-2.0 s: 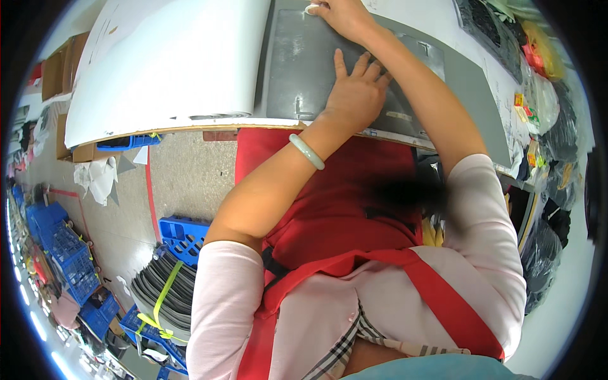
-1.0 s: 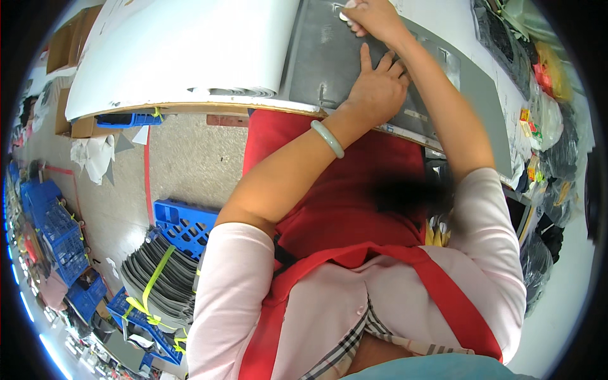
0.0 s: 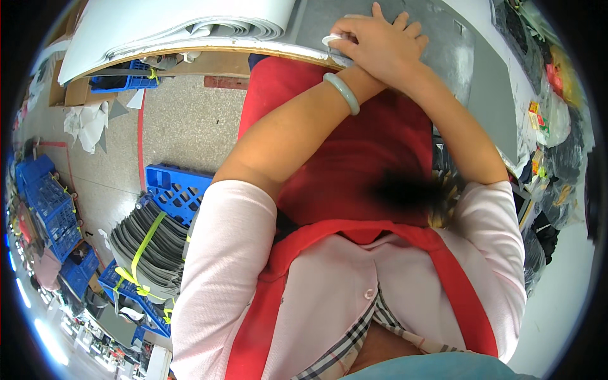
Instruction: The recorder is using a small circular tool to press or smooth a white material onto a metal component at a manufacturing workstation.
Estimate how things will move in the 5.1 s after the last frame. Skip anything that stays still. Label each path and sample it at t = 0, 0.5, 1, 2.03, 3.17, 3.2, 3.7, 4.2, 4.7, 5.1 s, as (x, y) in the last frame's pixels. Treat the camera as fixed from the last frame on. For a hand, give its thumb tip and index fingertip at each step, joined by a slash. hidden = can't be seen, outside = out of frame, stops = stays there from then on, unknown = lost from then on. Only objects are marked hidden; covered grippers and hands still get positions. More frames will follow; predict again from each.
small round white chalk: (332, 40) (468, 45) (471, 43) hidden (492, 84) (492, 84) (475, 54) hidden hidden hidden
grey slotted template plate: (397, 24) (397, 24) (403, 30) (433, 26) (431, 40) (431, 38) (410, 31) (400, 33) (395, 39) (392, 39)
grey sheet with white backing: (492, 85) (492, 85) (492, 85) (390, 48) outside outside outside outside stops
left hand: (418, 58)/(424, 36) (414, 49)/(416, 35) (425, 74)/(438, 62) (426, 88)/(441, 88) unknown
right hand: (338, 35)/(343, 26) (460, 42)/(464, 43) (472, 48)/(466, 44) (492, 53)/(486, 43) (491, 85)/(479, 74) (491, 85)/(479, 74) (476, 57)/(471, 52) (466, 47)/(467, 53) stops

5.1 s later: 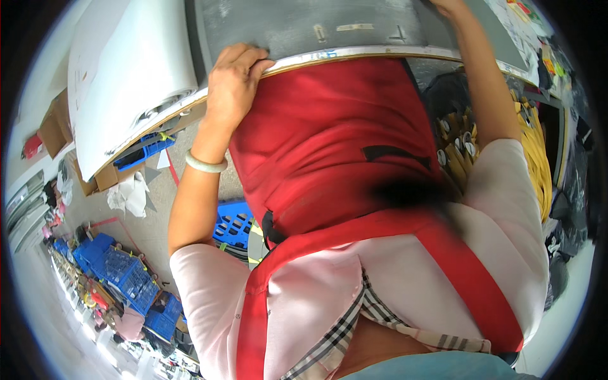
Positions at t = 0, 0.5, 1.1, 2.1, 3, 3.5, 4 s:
small round white chalk: hidden hidden outside (408, 25) outside outside outside
grey slotted template plate: (312, 11) (309, 7) (311, 10) (301, 3) stops
left hand: (269, 62)/(262, 55) (268, 64)/(261, 55) (340, 14)/(336, 13) (337, 12)/outside (336, 17)/(342, 2) stops
right hand: outside outside outside (404, 26)/(407, 20) outside outside outside

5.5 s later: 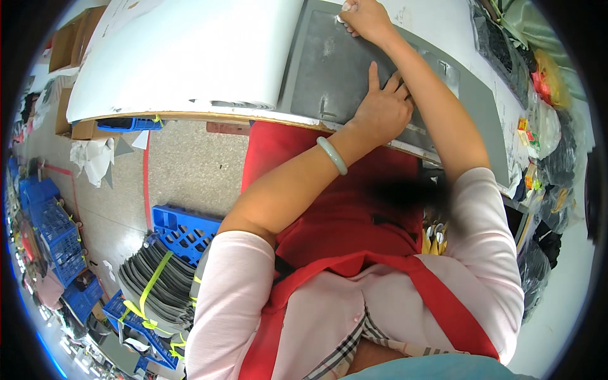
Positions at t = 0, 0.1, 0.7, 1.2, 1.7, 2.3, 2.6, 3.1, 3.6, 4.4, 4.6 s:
small round white chalk: (342, 15) (341, 16) (329, 92) (324, 102) (452, 88) (457, 79) (453, 77) hidden hidden hidden hidden
grey slotted template plate: (382, 78) (382, 78) (382, 78) (382, 78) (382, 78) (400, 67) (402, 54) (399, 58) (396, 69) (392, 75) (392, 76)
right hand: (343, 12)/(345, 14) (341, 14)/(345, 15) (322, 92)/(328, 89) (322, 101)/(326, 94) (446, 84)/(448, 86) (453, 79)/(449, 78) (455, 77)/(449, 76) (452, 75)/(446, 74) (453, 74)/(449, 77) stops

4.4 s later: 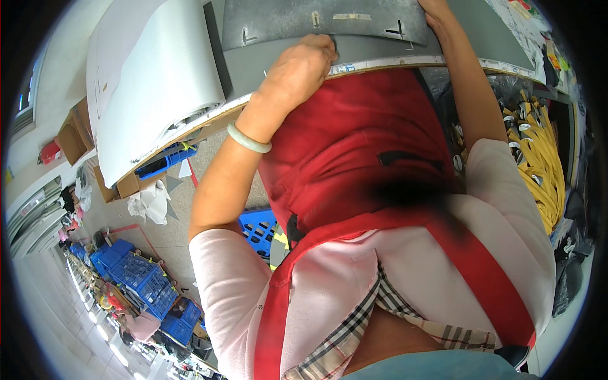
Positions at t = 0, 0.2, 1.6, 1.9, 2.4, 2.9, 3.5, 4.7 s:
grey slotted template plate: (320, 8) (321, 8) outside outside outside outside (327, 19) (328, 31)
grey sheet with white backing: (485, 33) (485, 33) (334, 39) (322, 19) (242, 6) (168, 78) (161, 82) (161, 82)
left hand: (332, 61)/(331, 57) (333, 62)/(331, 56) (426, 44)/(436, 37) outside outside (135, 140)/(138, 148) (282, 72)/(278, 59) (290, 79)/(283, 72)

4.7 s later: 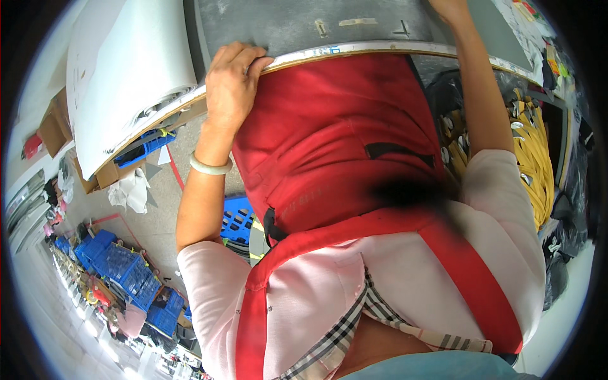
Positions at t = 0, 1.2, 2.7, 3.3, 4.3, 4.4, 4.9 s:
grey slotted template plate: (313, 11) (318, 1) outside stops
left hand: (269, 61)/(261, 53) (337, 6)/(333, 3) (332, 4)/outside (336, 8)/outside (345, 7)/outside stops

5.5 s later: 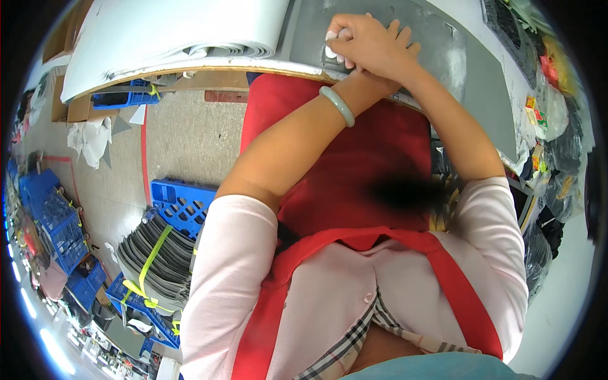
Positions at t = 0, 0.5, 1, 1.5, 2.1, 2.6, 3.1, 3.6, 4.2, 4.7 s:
small round white chalk: (333, 44) (332, 48) (363, 35) (463, 49) hidden hidden hidden hidden hidden (531, 88)
grey slotted template plate: (389, 33) (389, 33) (389, 33) (389, 33) (399, 38) (399, 40) (402, 41) (406, 43) (458, 27) (444, 16)
grey sheet with white backing: (489, 90) (489, 90) (489, 90) (489, 90) (489, 90) (489, 90) (489, 90) (489, 90) (344, 50) outside
left hand: (409, 66)/(415, 45) (411, 67)/(415, 46) (413, 58)/(415, 39) (408, 57)/(408, 43) (400, 99)/(410, 85) (369, 74)/(374, 66) (399, 92)/(408, 79) (401, 87)/(404, 77) (470, 86)/(477, 83) outside
right hand: (328, 44)/(334, 44) (330, 51)/(330, 44) (369, 34)/(368, 29) (460, 49)/(462, 50) (472, 47)/(464, 38) (475, 49)/(467, 40) (473, 50)/(464, 42) (476, 48)/(466, 39) (529, 80)/(521, 65) (527, 91)/(514, 72)

